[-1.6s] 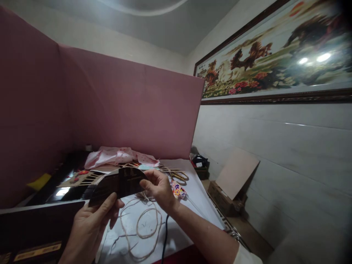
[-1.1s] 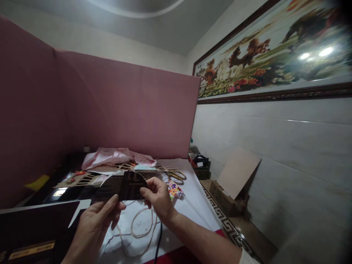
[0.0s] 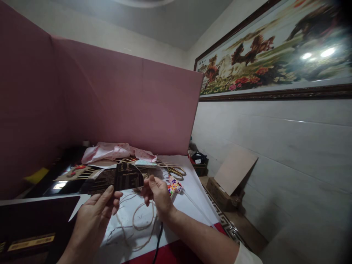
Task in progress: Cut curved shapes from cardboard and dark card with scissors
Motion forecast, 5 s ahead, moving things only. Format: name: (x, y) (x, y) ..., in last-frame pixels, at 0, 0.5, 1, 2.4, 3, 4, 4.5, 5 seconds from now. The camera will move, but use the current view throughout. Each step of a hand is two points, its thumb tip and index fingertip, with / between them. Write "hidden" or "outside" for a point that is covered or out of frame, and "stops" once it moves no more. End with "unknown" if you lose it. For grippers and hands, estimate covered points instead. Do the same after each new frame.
semicircular dark printed card: (113, 179) (119, 180) (127, 183) (112, 190) (111, 190) (114, 187) (112, 188) (109, 189)
gold-handled scissors: (170, 169) (170, 169) (170, 169) (170, 169) (170, 169) (172, 168) (196, 182) (161, 216)
right hand: (150, 174)/(143, 184) (147, 173)/(149, 185) (140, 182)/(144, 181) (131, 193)/(139, 197) (134, 191)/(139, 198) (173, 174)/(174, 170) (202, 195)/(196, 178) (156, 250)/(159, 226)

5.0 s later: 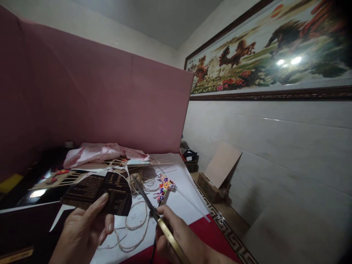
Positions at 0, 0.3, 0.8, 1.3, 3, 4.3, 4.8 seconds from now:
semicircular dark printed card: (99, 193) (97, 194) (95, 196) (96, 196) (107, 198) hidden (110, 202)
gold-handled scissors: (156, 215) (146, 220) (143, 223) (143, 222) hidden (153, 216) (156, 213)
left hand: (114, 194)/(106, 216) (117, 196)/(106, 227) (114, 196)/(107, 228) (115, 197)/(108, 228) (122, 200)/(115, 234) unknown
right hand: (151, 248)/(153, 225) (143, 243)/(141, 228) (138, 245)/(139, 228) (137, 245)/(137, 225) unknown

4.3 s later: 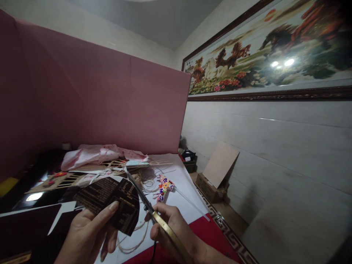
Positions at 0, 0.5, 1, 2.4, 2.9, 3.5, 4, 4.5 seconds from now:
semicircular dark printed card: hidden (110, 202) (111, 203) (97, 195) (96, 194) (98, 193) (115, 199) (100, 200)
gold-handled scissors: (155, 215) (157, 212) (156, 213) (167, 196) (176, 172) (162, 170) (162, 170) (167, 169)
right hand: (150, 233)/(148, 223) (150, 237)/(150, 219) (144, 239)/(150, 220) (162, 215)/(169, 200) (176, 174)/(177, 171) (144, 176)/(139, 189) (139, 202)/(145, 210) (167, 174)/(168, 170)

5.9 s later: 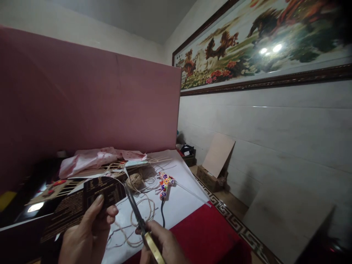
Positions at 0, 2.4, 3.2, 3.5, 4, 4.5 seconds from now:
gold-handled scissors: (145, 232) (139, 228) stops
right hand: (128, 257)/(135, 240) (133, 245)/(129, 240) stops

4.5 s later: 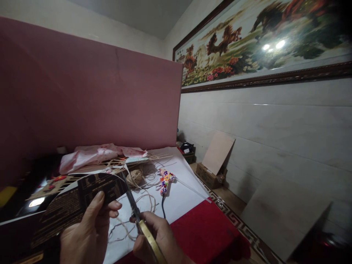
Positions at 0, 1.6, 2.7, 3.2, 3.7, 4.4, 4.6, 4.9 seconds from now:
semicircular dark printed card: (78, 202) (81, 204) hidden (91, 196) (96, 195) (130, 185) stops
gold-handled scissors: (141, 222) hidden (166, 203) (175, 165) (163, 162) stops

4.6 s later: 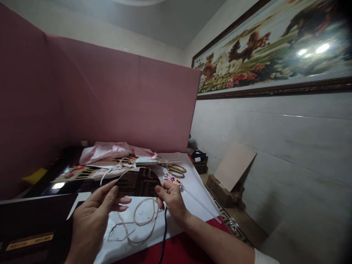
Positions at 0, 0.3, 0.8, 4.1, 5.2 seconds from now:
semicircular dark printed card: (136, 183) (138, 182) (138, 181) (164, 171) (162, 166)
right hand: (155, 186)/(159, 195) (156, 186)/(158, 193) (160, 183)/(156, 184) (172, 176)/(170, 177) (174, 173)/(172, 174)

